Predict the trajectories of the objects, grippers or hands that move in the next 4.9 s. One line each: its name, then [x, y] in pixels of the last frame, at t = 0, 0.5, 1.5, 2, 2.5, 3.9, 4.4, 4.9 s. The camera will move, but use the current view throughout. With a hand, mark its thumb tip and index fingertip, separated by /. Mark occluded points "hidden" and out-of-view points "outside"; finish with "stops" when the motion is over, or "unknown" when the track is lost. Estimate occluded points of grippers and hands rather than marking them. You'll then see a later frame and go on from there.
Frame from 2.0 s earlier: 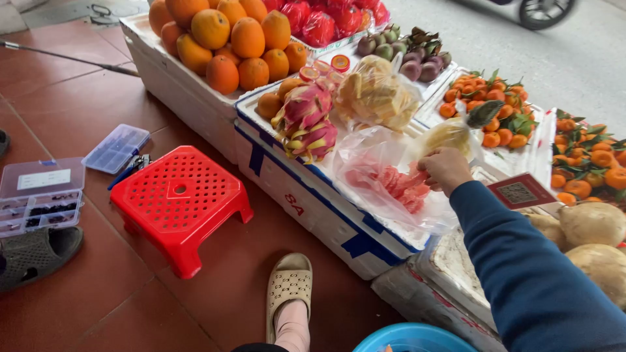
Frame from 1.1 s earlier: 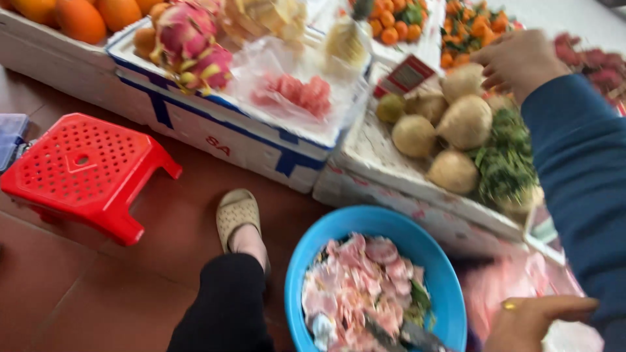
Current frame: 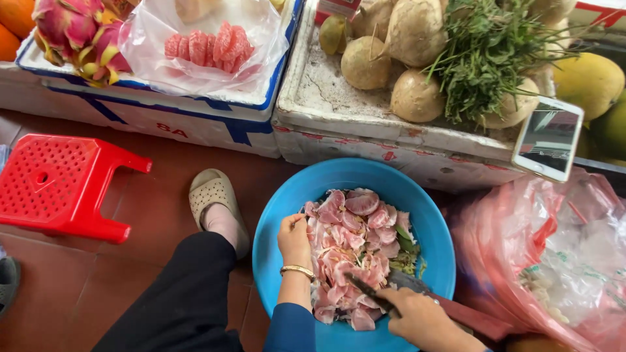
knife with brown wooden handle: [383, 301] [366, 312] [395, 258] [389, 268] [387, 272] hidden hidden [357, 237]
pink pomelo segment: hidden hidden [319, 228] [352, 220] [347, 220] hidden hidden hidden
left hand: [302, 221]/[305, 216] [319, 205]/[318, 197] [315, 216]/[314, 201] [345, 208]/[345, 193] [330, 204]/[340, 197] unknown
right hand: [394, 314]/[376, 288] [356, 316]/[360, 289] [401, 284]/[386, 239] [375, 284]/[368, 237] [371, 285]/[362, 236] unknown

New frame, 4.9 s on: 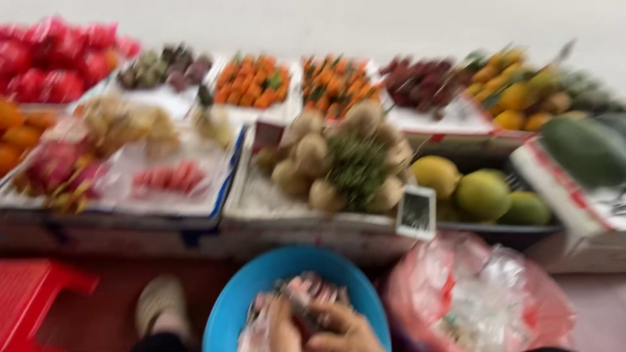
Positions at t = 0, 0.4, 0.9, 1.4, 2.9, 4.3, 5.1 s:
knife with brown wooden handle: [311, 323] [334, 337] [332, 343] [340, 337] outside [325, 345] [347, 334]
pink pomelo segment: hidden [304, 310] [300, 306] [307, 311] [283, 316] [293, 337] [305, 344]
left hand: [299, 311]/[297, 286] [289, 294]/[293, 302] [292, 289]/[296, 286] [295, 291]/[300, 304] [269, 286]/[272, 302] [286, 296]/[287, 311] [308, 305]/[311, 303]
right hand: [311, 348]/[309, 312] [333, 332]/[320, 319] [316, 350]/[311, 305] [334, 327]/[324, 315] outside/[307, 312] outside/[316, 301] [342, 315]/[340, 331]

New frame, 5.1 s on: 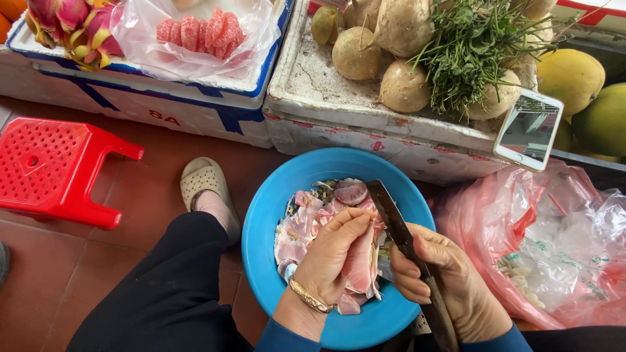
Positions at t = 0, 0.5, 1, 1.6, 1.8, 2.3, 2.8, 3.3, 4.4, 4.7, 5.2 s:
knife with brown wooden handle: [415, 260] [424, 254] [368, 279] [381, 305] stops
pink pomelo segment: [360, 256] [364, 245] [349, 239] [354, 236] [358, 236] [361, 237] [374, 235] [365, 230] [362, 233] [336, 221] [335, 225]
left hand: [369, 217]/[373, 216] [373, 225]/[371, 223] [346, 208]/[361, 220] [344, 209]/[349, 220] [348, 209]/[354, 221] [350, 209]/[363, 228] [374, 229]/[383, 239] [360, 221]/[373, 215] [362, 219]/[368, 211] [322, 208]/[332, 191] [319, 207]/[330, 194]
right hand: [418, 242]/[407, 255] [426, 234]/[407, 238] [350, 273]/[358, 265] [364, 239]/[363, 234] [367, 239]/[363, 235] [371, 238]/[369, 237] [380, 233]/[379, 241] [383, 238]/[380, 242] [379, 236]/[398, 231] [385, 227]/[374, 234] [348, 244]/[355, 249]

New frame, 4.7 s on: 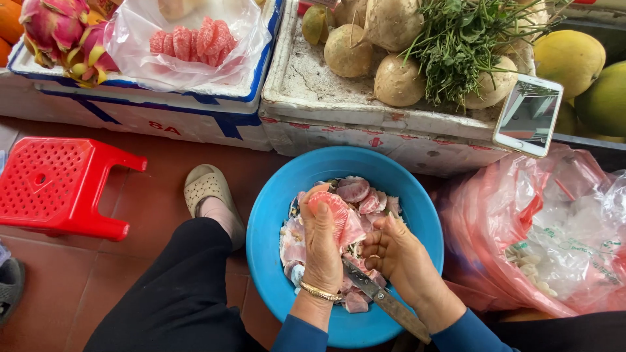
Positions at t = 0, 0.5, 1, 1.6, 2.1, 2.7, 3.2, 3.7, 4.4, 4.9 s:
pink pomelo segment: [334, 217] [335, 221] [352, 224] [338, 212] [367, 222] stops
left hand: [318, 205]/[329, 187] [316, 204]/[327, 191] [343, 202]/[359, 201] [335, 203]/[328, 195] [367, 229]/[365, 203] [368, 230]/[365, 205] [359, 234]/[365, 206] [372, 231]/[372, 203] [373, 229]/[368, 205] [376, 232]/[368, 208]
right hand: [385, 221]/[375, 228] [349, 240]/[356, 244] [388, 214]/[394, 215] [358, 239]/[360, 230] [388, 211]/[386, 211] [388, 212]/[385, 212] [389, 217]/[386, 218] [390, 216]/[389, 219] [382, 223]/[376, 218] [382, 227]/[377, 221]

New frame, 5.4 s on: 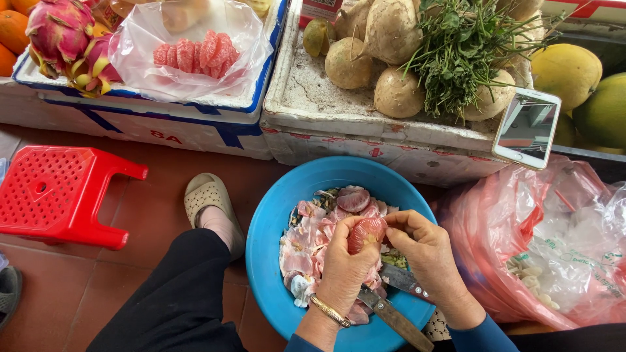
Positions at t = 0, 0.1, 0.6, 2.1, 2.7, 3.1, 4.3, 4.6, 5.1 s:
pink pomelo segment: [367, 235] [367, 235] [371, 238] [368, 246] [340, 231] [349, 238] [349, 235] stops
left hand: [377, 247]/[371, 221] [375, 246]/[371, 222] [384, 244]/[381, 223] [362, 227]/[377, 228] [337, 219]/[336, 208] [354, 223]/[359, 215] [346, 223]/[347, 207] [352, 225]/[349, 214] [356, 227]/[349, 214]
right hand: [388, 231]/[381, 224] [388, 230]/[382, 225] [385, 233]/[380, 228] [378, 238]/[392, 241] [348, 249]/[359, 259] [383, 229]/[392, 240] [361, 239]/[363, 234] [366, 236]/[366, 234] [369, 233]/[369, 236]

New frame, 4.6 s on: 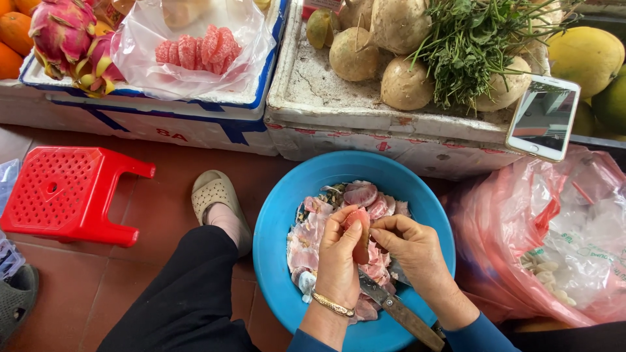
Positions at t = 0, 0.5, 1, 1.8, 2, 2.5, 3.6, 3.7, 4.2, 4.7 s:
left hand: [357, 222]/[354, 210] [361, 224]/[354, 210] [353, 219]/[346, 209] [348, 214]/[343, 205] [351, 216]/[348, 205] [349, 212]/[351, 205] [349, 212]/[346, 200] [353, 214]/[349, 201] [344, 213]/[339, 200] [347, 214]/[351, 207]
right hand: [372, 232]/[371, 230] [374, 230]/[374, 233] [382, 234]/[378, 232] [370, 236]/[374, 231] [364, 238]/[368, 242] [382, 223]/[378, 218] [368, 244]/[365, 241] [367, 246]/[365, 244] [385, 225]/[385, 219] [368, 230]/[364, 232]

